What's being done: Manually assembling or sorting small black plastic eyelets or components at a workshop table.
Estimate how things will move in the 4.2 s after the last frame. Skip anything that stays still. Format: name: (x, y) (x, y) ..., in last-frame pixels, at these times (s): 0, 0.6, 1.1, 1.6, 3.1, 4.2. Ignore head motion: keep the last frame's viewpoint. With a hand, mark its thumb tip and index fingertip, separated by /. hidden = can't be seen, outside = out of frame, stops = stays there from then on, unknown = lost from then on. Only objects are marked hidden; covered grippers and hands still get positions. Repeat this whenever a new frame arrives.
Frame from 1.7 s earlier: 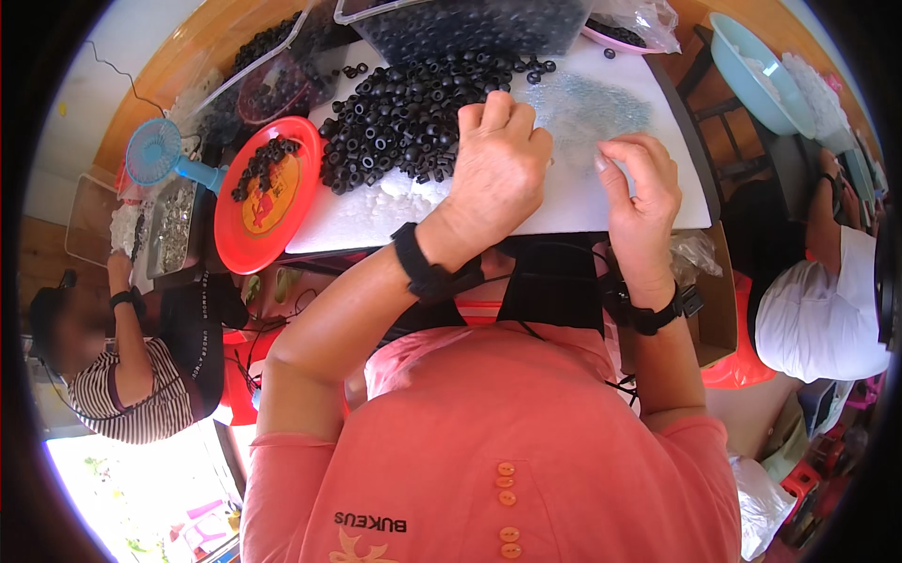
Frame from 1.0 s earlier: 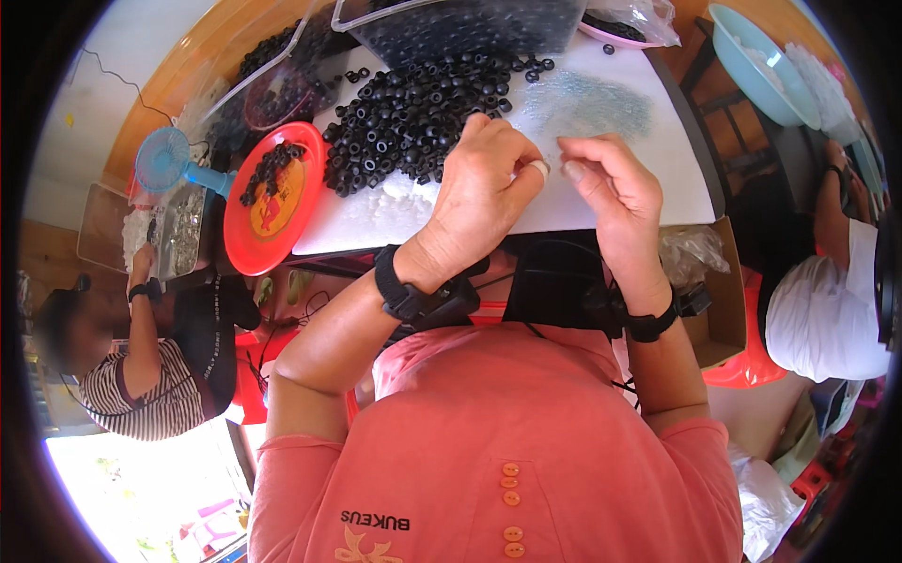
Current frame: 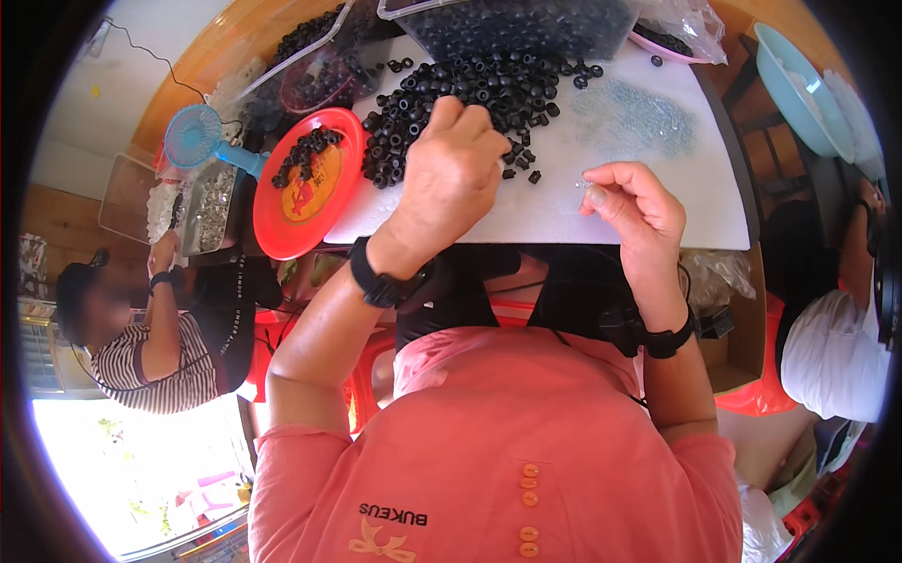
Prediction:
round black plastic bead housing: hidden (492, 208) (497, 202) (495, 211) (467, 208) (509, 198)
tiny metal spring: (581, 184) (578, 199) (527, 214) (502, 212) hidden hidden
left hand: (489, 159)/(503, 149) (485, 212)/(490, 201) (486, 208)/(501, 196) (479, 209)/(500, 199) (449, 208)/(471, 193) (493, 198)/(513, 184)
right hand: (591, 190)/(589, 179) (588, 204)/(590, 195) (540, 215)/(540, 207) (517, 213)/(518, 209) (572, 176)/(569, 170) (573, 177)/(576, 174)

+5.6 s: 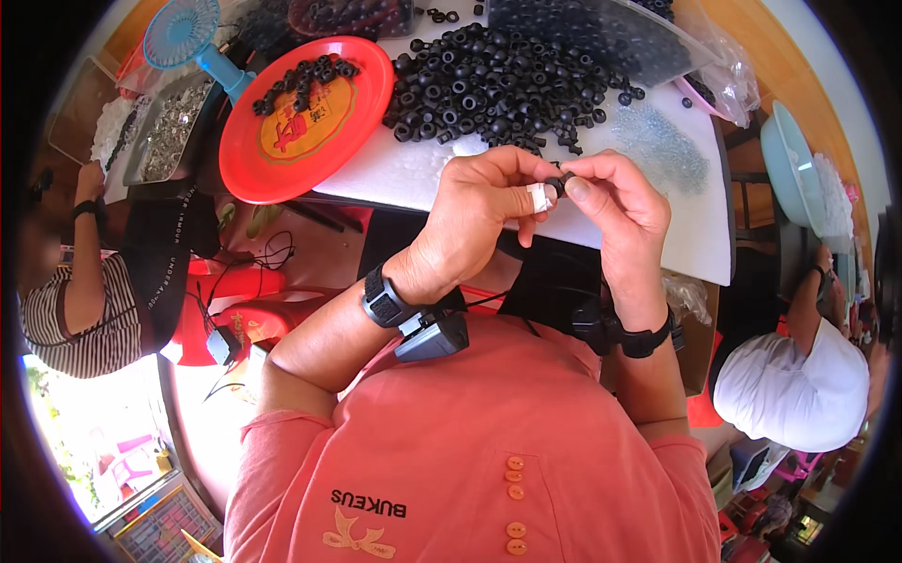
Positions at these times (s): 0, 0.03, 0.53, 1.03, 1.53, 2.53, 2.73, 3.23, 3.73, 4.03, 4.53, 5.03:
round black plastic bead housing: (554, 187) (553, 187) (543, 185) (542, 186) (542, 188) (548, 189) (555, 193) (552, 219) (564, 234) hidden hidden hidden
small black plastic plunger: (567, 177) (566, 177) (553, 174) (552, 174) (554, 177) (555, 186) (563, 185) hidden hidden hidden (583, 212) (572, 209)
left hand: (551, 186)/(554, 175) (550, 186)/(553, 176) (539, 181)/(544, 174) (538, 185)/(539, 176) (535, 184)/(537, 178) (536, 182)/(546, 174) (541, 193)/(549, 191) (544, 217)/(540, 226) (546, 227)/(546, 225) (534, 226)/(571, 211) (536, 229)/(568, 210) (528, 220)/(554, 207)
right hand: (572, 180)/(571, 172) (572, 179)/(570, 171) (559, 180)/(553, 163) (558, 175)/(556, 170) (563, 186)/(568, 176) (538, 195)/(559, 194) (552, 198)/(575, 199) (524, 222)/(561, 219) (533, 237)/(574, 229) (565, 218)/(582, 199) (559, 232)/(584, 212) (570, 216)/(587, 202)

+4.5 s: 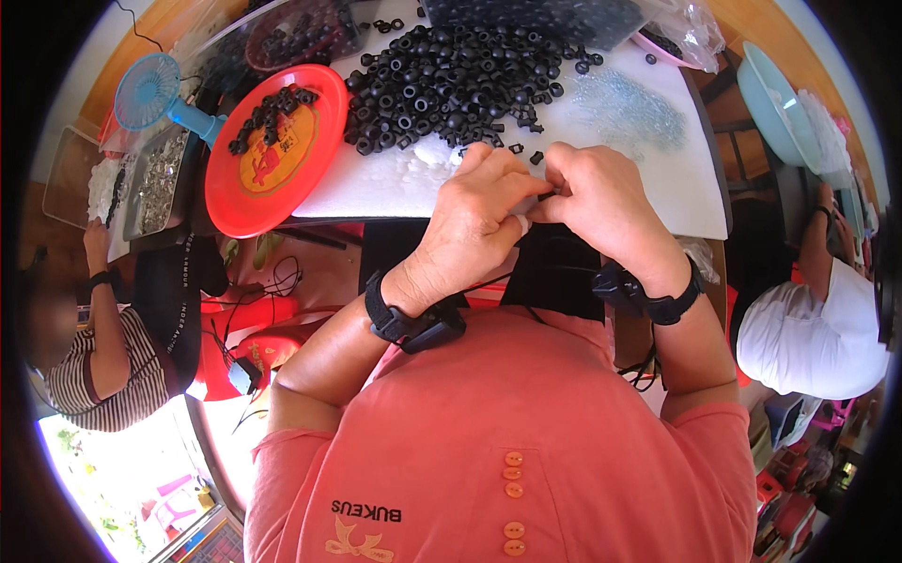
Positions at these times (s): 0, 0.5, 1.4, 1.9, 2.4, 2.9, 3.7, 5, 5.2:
small black plastic plunger: (560, 190) (547, 189) hidden hidden hidden hidden hidden (547, 149) (549, 148)
left hand: (513, 215)/(540, 191) (503, 207)/(525, 190) (504, 179)/(526, 161) (511, 164)/(528, 152) (538, 205)/(543, 200) (489, 185)/(506, 165) (495, 181)/(511, 167) (494, 165)/(503, 151) (492, 159)/(503, 147)
right hand: (539, 214)/(561, 190) (547, 197)/(562, 179) (536, 189)/(545, 181) (540, 188)/(547, 187) (548, 217)/(571, 207) (574, 178)/(582, 170) (565, 185)/(570, 182) (570, 152)/(562, 142) (568, 153)/(558, 144)

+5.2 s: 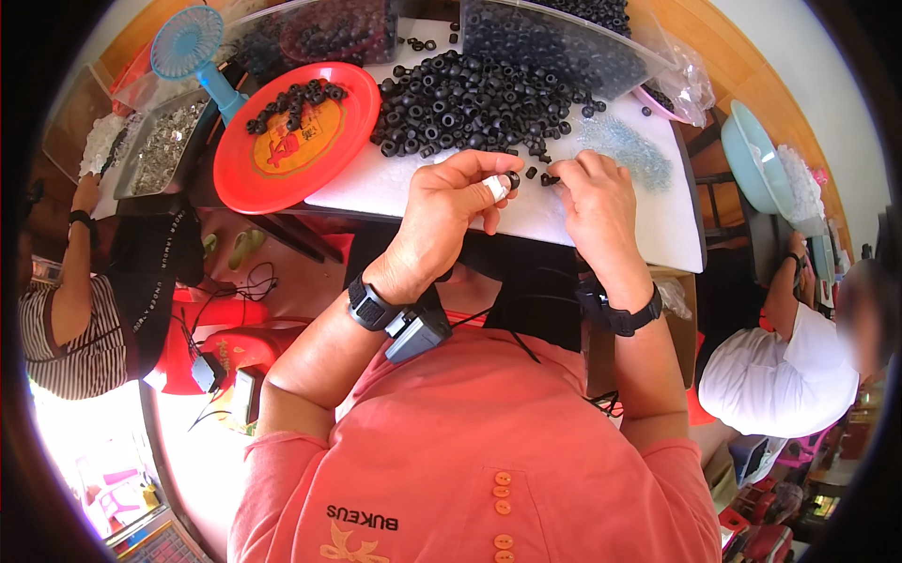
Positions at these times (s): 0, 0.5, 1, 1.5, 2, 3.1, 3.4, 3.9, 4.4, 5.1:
round black plastic bead housing: (512, 180) (516, 158) (527, 143) (520, 166) (524, 177) (511, 173) (516, 186) (517, 197) stops
small black plastic plunger: (550, 179) (523, 219) (498, 225) (484, 236) hidden (491, 232) (532, 173) (526, 189) stops
left hand: (505, 178)/(515, 170) (509, 158)/(521, 145) (512, 144)/(528, 128) (507, 168)/(521, 151) (512, 180)/(522, 163) (502, 177)/(512, 160) (507, 189)/(518, 175) (515, 194)/(518, 187) stops
right hand: (566, 185)/(559, 176) (539, 229)/(536, 217) (502, 230)/(504, 216) (493, 243)/(499, 237) (484, 246)/(487, 237) (504, 228)/(513, 219) (538, 174)/(542, 171) (532, 187)/(532, 186) stops

